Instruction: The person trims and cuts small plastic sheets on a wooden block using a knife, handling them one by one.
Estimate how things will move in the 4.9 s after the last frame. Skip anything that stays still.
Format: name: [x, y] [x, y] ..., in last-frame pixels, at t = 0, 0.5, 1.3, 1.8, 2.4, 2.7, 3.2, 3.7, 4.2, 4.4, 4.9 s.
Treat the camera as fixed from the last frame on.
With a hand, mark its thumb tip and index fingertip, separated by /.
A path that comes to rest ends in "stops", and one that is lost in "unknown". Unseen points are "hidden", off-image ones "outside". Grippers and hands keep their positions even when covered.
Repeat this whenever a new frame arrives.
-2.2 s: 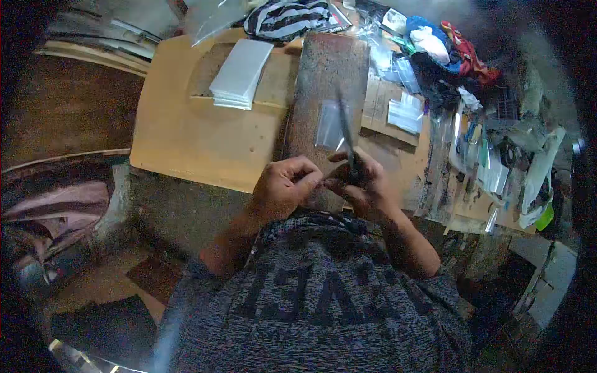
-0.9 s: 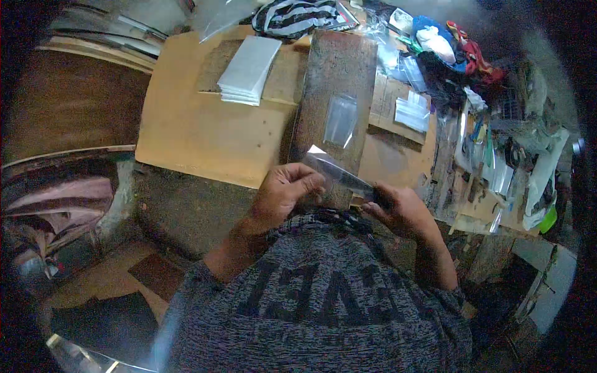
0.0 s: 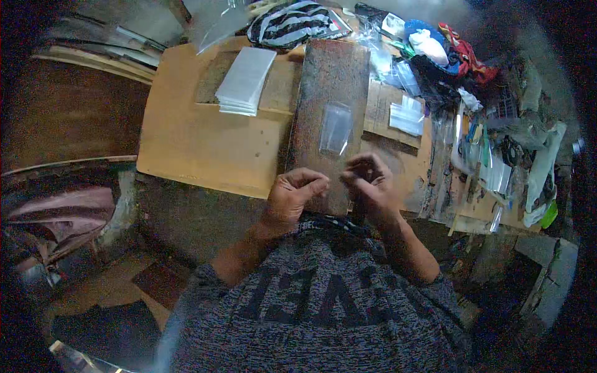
knife with dark handle: [363, 164] [370, 168] [350, 201] [343, 186] [363, 167] [362, 111] [420, 145] [403, 152] [415, 153] [424, 156] [391, 164]
small clear plastic sheet: [334, 186] [338, 184] [298, 163] [323, 185] [334, 184] [335, 131] [335, 127] hidden hidden hidden hidden
small clear plastic sheet: hidden hidden hidden hidden hidden hidden hidden hidden hidden [391, 171] [365, 179]
left hand: [324, 183]/[326, 183] [318, 192]/[323, 191] [284, 163]/[290, 168] [317, 197]/[319, 196] [324, 194]/[324, 197] [311, 178]/[307, 164] [303, 181]/[298, 165] [315, 183]/[313, 170] [318, 183]/[317, 169] [324, 182]/[324, 168] [354, 178]/[354, 165]
right hand: [343, 179]/[348, 161] [348, 180]/[353, 159] [369, 224]/[363, 205] [355, 204]/[353, 184] [344, 179]/[342, 160] [342, 129]/[349, 116] [404, 150]/[414, 149] [389, 161]/[402, 159] [398, 164]/[404, 162] [405, 164]/[412, 160] [377, 188]/[382, 174]

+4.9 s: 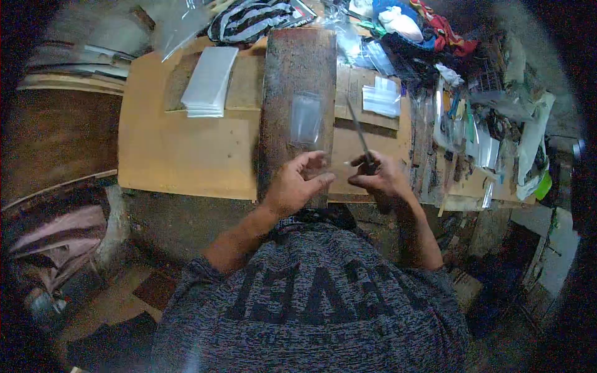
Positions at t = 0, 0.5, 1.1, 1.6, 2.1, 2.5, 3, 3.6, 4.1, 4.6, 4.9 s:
knife with dark handle: [366, 151] [364, 149] [370, 153] [379, 159] [375, 153] [365, 153] [357, 158] [365, 160] [367, 163] [370, 158] [365, 156]
small clear plastic sheet: [340, 170] [326, 179] [321, 174] [300, 182] [291, 181] [321, 181] [333, 198] [313, 184] [310, 184] [318, 186] [313, 188]
left hand: [326, 171]/[325, 157] [311, 163]/[318, 164] [308, 162]/[317, 162] [282, 179]/[283, 181] [270, 180]/[266, 171] [303, 177]/[303, 160] [317, 193]/[322, 179] [288, 178]/[290, 175] [281, 179]/[283, 168] [303, 190]/[302, 185] [300, 190]/[300, 187]
right hand: [352, 178]/[357, 162] [345, 167]/[346, 158] [353, 165]/[353, 155] [361, 171]/[366, 158] [357, 170]/[359, 155] [347, 178]/[346, 160] [346, 189]/[338, 168] [338, 182]/[343, 161] [339, 184]/[344, 163] [338, 177]/[345, 149] [337, 192]/[335, 162]

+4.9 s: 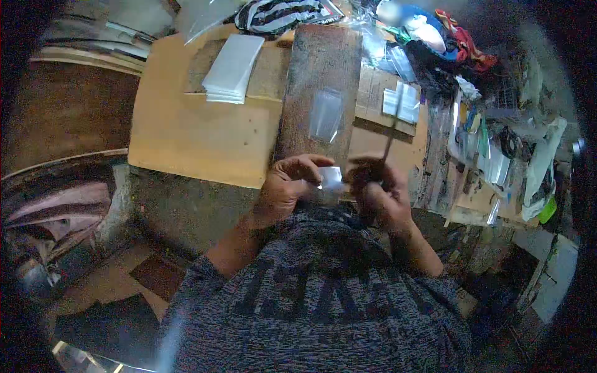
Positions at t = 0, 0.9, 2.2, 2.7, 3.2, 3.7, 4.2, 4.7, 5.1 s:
knife with dark handle: [386, 154] [378, 158] [374, 162] [377, 165] [374, 165] [378, 166] [367, 164] [350, 158] [370, 166]
small clear plastic sheet: [331, 181] [332, 181] [321, 175] [321, 177] [320, 179] [317, 180] [319, 184] [326, 194] [317, 178]
left hand: [318, 182]/[318, 178] [313, 177]/[314, 176] [299, 171]/[301, 166] [296, 172]/[300, 161] [294, 167]/[302, 165] [293, 184]/[299, 174] [298, 180]/[301, 181] [317, 196]/[317, 193] [305, 179]/[307, 187]
right hand: [356, 187]/[355, 157] [354, 174]/[359, 156] [346, 183]/[352, 162] [350, 183]/[357, 161] [347, 186]/[353, 163] [349, 184]/[356, 161] [346, 187]/[347, 161] [338, 189]/[336, 158] [365, 186]/[365, 164]

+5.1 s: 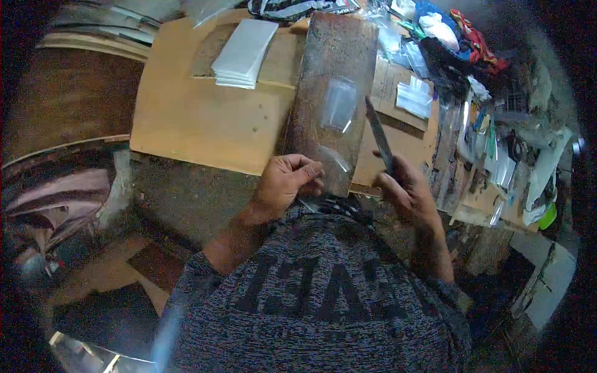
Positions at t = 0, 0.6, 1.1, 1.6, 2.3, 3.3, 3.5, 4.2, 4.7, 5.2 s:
knife with dark handle: [387, 159] [370, 183] [353, 174] [369, 159] [389, 154] [381, 175] [367, 193] [354, 165] [375, 147] [374, 77]
small clear plastic sheet: [333, 168] [336, 172] [336, 188] [334, 170] [336, 162] [326, 150] [319, 142] [335, 170] [338, 163] [340, 103]
left hand: [321, 168]/[322, 177] [322, 176]/[322, 177] [331, 200]/[332, 198] [318, 156]/[321, 157] [307, 154]/[313, 154] [311, 145]/[313, 153] [302, 137]/[307, 144] [328, 184]/[329, 187] [328, 179]/[329, 180] [305, 166]/[297, 150]
right hand: [382, 178]/[381, 156] [380, 203]/[378, 186] [373, 191]/[368, 172] [346, 173]/[351, 158] [358, 164]/[369, 144] [379, 195]/[380, 179] [373, 212]/[373, 195] [362, 186]/[363, 166] [361, 156]/[355, 142] [358, 91]/[368, 76]

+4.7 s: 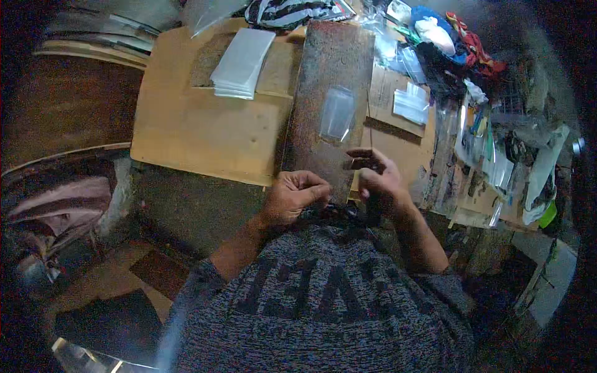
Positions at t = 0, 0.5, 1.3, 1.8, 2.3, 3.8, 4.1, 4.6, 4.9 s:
knife with dark handle: [371, 157] [371, 86] [359, 169] [375, 172] [376, 183] [394, 178] [395, 178] stops
small clear plastic sheet: [336, 173] [337, 112] [338, 112] hidden hidden hidden hidden hidden hidden
small clear plastic sheet: hidden hidden hidden [336, 176] [331, 177] [335, 189] stops
left hand: [326, 189]/[328, 190] [304, 175]/[295, 160] [326, 182]/[313, 158] [330, 175]/[326, 176] [317, 173]/[324, 179] [312, 184]/[314, 174] [315, 188]/[316, 177] [307, 177]/[314, 177] [303, 169]/[313, 172]
right hand: [358, 166]/[352, 152] [355, 100]/[365, 85] [346, 186]/[360, 176] [361, 189]/[363, 181] [360, 201]/[360, 180] [359, 190]/[365, 185] [359, 190]/[365, 182] stops

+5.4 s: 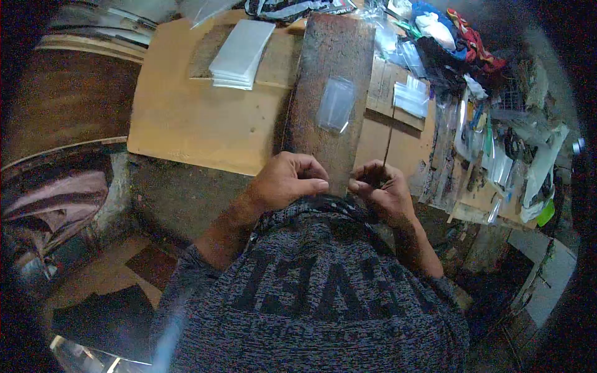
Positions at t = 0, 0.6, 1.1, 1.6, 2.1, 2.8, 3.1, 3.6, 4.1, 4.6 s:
knife with dark handle: [384, 164] [360, 166] [384, 160] [394, 163] [389, 159] [362, 197] [364, 190] [358, 169] [356, 171] [361, 166]
small clear plastic sheet: [339, 183] [333, 177] [337, 174] [336, 168] [342, 173] [314, 153] [309, 150] [341, 173] [339, 182] [333, 177]
left hand: [324, 185]/[324, 180] [327, 167]/[327, 166] [321, 164]/[323, 166] [313, 157]/[317, 163] [329, 177]/[330, 179] [309, 142]/[312, 151] [305, 141]/[310, 149] [329, 184]/[332, 183] [332, 189]/[333, 189] [327, 162]/[330, 163]
right hand: [353, 184]/[356, 176] [337, 185]/[337, 171] [354, 171]/[356, 167] [366, 164]/[366, 163] [361, 163]/[361, 162] [367, 211]/[367, 194] [367, 206]/[372, 189] [360, 184]/[368, 165] [366, 184]/[368, 158] [345, 183]/[342, 177]

